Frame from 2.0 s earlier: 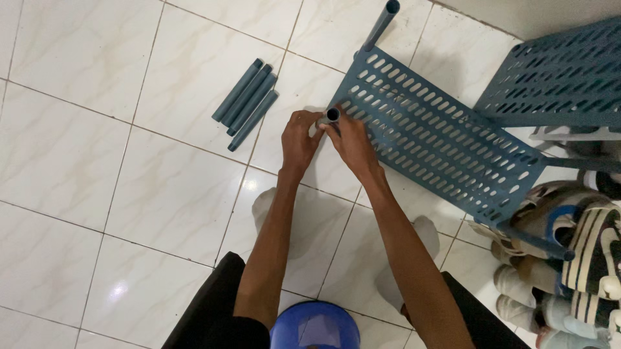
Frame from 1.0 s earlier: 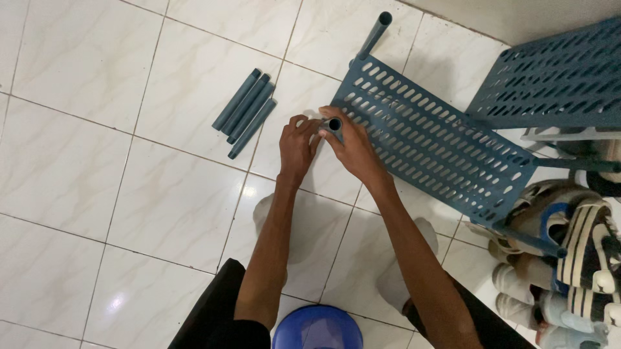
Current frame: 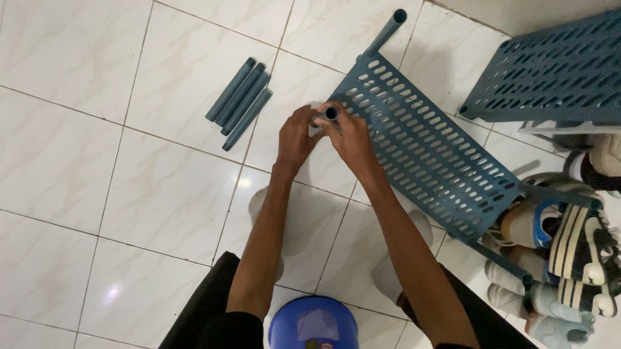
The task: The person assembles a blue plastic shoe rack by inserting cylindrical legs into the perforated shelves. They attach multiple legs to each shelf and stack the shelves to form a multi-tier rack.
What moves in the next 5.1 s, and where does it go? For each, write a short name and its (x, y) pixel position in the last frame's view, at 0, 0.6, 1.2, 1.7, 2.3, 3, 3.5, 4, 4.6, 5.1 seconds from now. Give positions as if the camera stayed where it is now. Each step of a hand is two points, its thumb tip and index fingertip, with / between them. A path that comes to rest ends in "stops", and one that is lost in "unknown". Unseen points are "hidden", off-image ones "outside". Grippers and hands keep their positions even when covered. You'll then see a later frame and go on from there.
blue perforated shelf with legs: (425, 147) (429, 126) (428, 124) (430, 120) (427, 124) (423, 121) (413, 122) stops
blue perforated shelf panel: (545, 73) (545, 73) (545, 73) (545, 73) (545, 73) (545, 73) (545, 73) (545, 73) outside outside
left hand: (326, 131)/(318, 111) (326, 132)/(313, 114) (323, 131)/(314, 114) (320, 127)/(312, 111) (325, 128)/(312, 110) (333, 127)/(322, 123) (431, 121)/(433, 102) (536, 130)/(535, 119) outside outside
right hand: (317, 122)/(321, 111) (316, 123)/(318, 110) (314, 123)/(321, 109) (312, 115)/(322, 105) (318, 122)/(319, 109) (356, 119)/(366, 106) (497, 130)/(508, 126) (575, 136)/(575, 132) outside outside

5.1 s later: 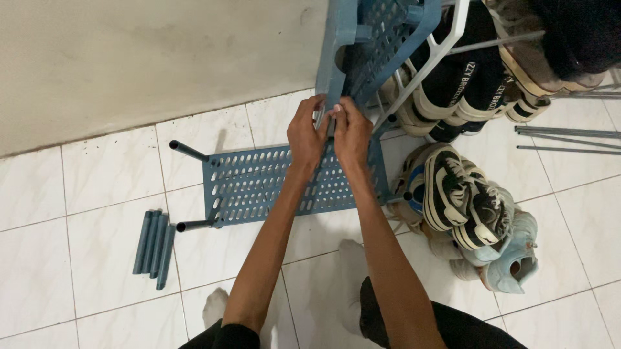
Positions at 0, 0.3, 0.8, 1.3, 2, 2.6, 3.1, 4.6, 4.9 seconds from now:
blue perforated shelf panel: (335, 48) (322, 47) (317, 47) (320, 75) (330, 126) (301, 142) (299, 149) (288, 151) (289, 151)
left hand: (330, 110)/(322, 96) (321, 116)/(315, 105) (314, 150)/(307, 135) (305, 218)/(286, 199) (277, 243)/(286, 232) (282, 243)/(291, 235) (280, 241)/(289, 233) (276, 231)/(284, 224) (274, 230)/(282, 224)
right hand: (338, 105)/(336, 102) (332, 113)/(331, 110) (327, 144)/(325, 139) (331, 194)/(323, 192) (369, 220)/(369, 219) (390, 214)/(396, 221) (340, 237)/(341, 219) (331, 223)/(330, 212) (330, 224)/(328, 211)

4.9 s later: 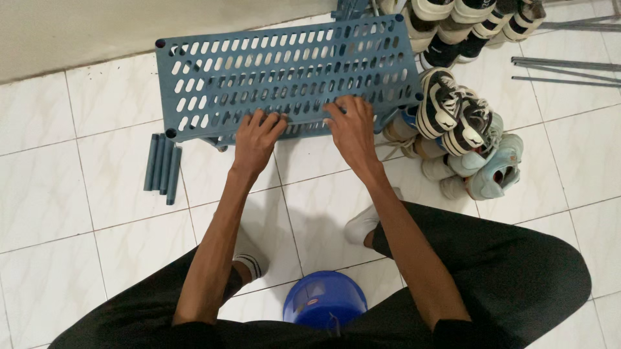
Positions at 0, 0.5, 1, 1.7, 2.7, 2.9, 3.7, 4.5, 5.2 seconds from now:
blue perforated shelf panel: (288, 78) (290, 76) (294, 78) (292, 79) (249, 86) (252, 87) (247, 87) (245, 86) (240, 93)
left hand: (276, 126)/(283, 119) (277, 126)/(283, 118) (272, 123)/(281, 116) (272, 129)/(281, 119) (228, 131)/(232, 122) (247, 141)/(238, 125) (260, 134)/(268, 112) (253, 133)/(258, 122) (99, 90)/(86, 84)
right hand: (325, 122)/(324, 108) (325, 121)/(325, 109) (323, 120)/(323, 107) (408, 95)/(420, 85) (357, 113)/(371, 101) (358, 111)/(371, 97) (361, 112)/(370, 98) (360, 111)/(369, 96) (344, 60)/(365, 51)

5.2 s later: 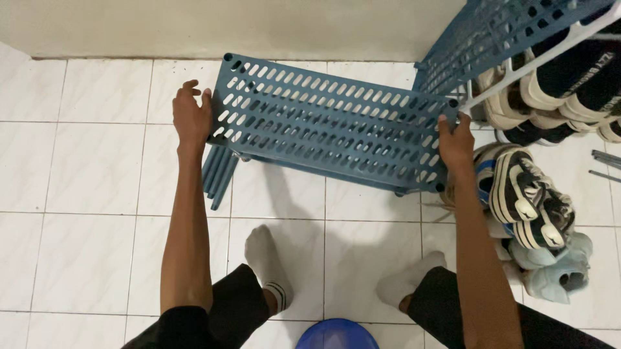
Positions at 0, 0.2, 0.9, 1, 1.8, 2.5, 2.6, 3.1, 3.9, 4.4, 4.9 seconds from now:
blue perforated shelf with legs: (320, 169) (320, 169) (320, 169) (320, 169) (320, 169) (318, 132) (311, 130) (308, 122) (303, 118) (305, 120) (304, 125)
blue perforated shelf panel: (332, 123) (325, 125) (329, 131) (328, 132) (326, 166) (313, 193) (308, 192) (305, 181) (300, 179) (304, 185) (310, 191)
left hand: (206, 91)/(196, 82) (215, 67)/(203, 64) (232, 56)/(229, 70) (233, 60)/(230, 73) (211, 102)/(214, 113) (190, 137)/(197, 145) (183, 140)/(190, 144) (175, 146)/(183, 148) (177, 161)/(182, 157) (197, 171)/(195, 165) (211, 185)/(206, 176)
right hand: (441, 116)/(460, 111) (435, 103)/(452, 103) (437, 102)/(440, 111) (437, 103)/(437, 113) (440, 118)/(443, 121) (434, 144)/(438, 141) (427, 141)/(432, 139) (422, 128)/(425, 128) (412, 138)/(418, 135) (412, 152)/(423, 148) (406, 168)/(414, 163)

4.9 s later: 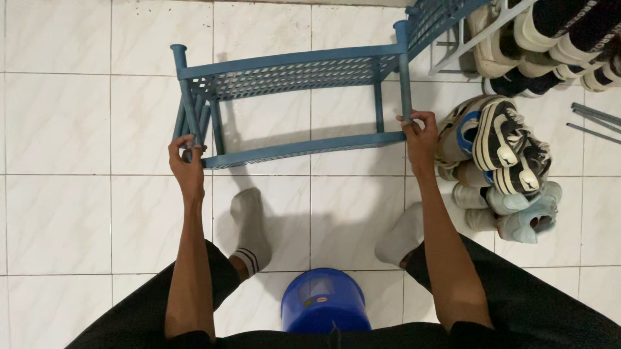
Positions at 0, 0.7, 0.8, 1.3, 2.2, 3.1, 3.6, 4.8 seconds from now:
blue perforated shelf with legs: (294, 75) (289, 72) (292, 71) (297, 68) stops
blue perforated shelf panel: (306, 149) (309, 147) (304, 147) (320, 139) (319, 135) (318, 145) (316, 141) (313, 134)
left hand: (198, 146)/(192, 136) (319, 110)/(317, 93) (360, 113)/(357, 97) (400, 130)/(395, 114) (399, 145)/(400, 133) (392, 155)/(398, 146) (393, 154)/(398, 142) (395, 143)/(395, 132)
right hand: (405, 122)/(413, 117) (397, 126)/(410, 122) (396, 127)/(409, 123) (422, 116)/(415, 113) (400, 101)/(398, 103) (414, 101)/(400, 111) (401, 112)/(396, 121) (402, 113)/(394, 119)

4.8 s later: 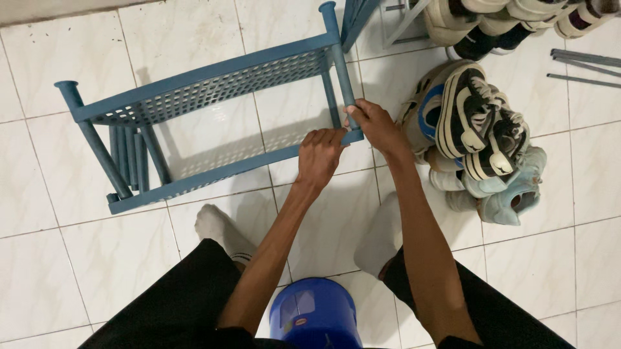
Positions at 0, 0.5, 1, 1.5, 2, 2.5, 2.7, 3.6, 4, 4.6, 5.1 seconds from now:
blue perforated shelf with legs: (213, 84) (211, 86) (211, 86) (208, 82) (214, 78) (215, 80) (212, 81) (212, 89) (212, 89) (210, 78) (192, 82)
blue perforated shelf panel: (236, 171) (238, 171) (239, 172) (236, 171) (242, 167) (241, 167) (239, 168) (233, 175) (233, 175) (220, 177) (213, 179)
left hand: (347, 146)/(344, 134) (352, 146)/(344, 130) (354, 142)/(349, 122) (353, 140)/(348, 118) (365, 135)/(346, 114) (360, 135)/(349, 113) (358, 134)/(347, 113) (307, 139)/(294, 120) (172, 162)/(164, 155) (141, 188)/(126, 183) (143, 190)/(126, 184)
right hand: (350, 109)/(344, 114) (347, 108)/(342, 113) (346, 110)/(344, 110) (346, 106)/(346, 108) (347, 101)/(343, 106) (347, 101)/(346, 107) (347, 101)/(348, 108) (309, 92)/(319, 71) (195, 142)/(195, 133) (151, 165)/(162, 157) (133, 159)/(148, 157)

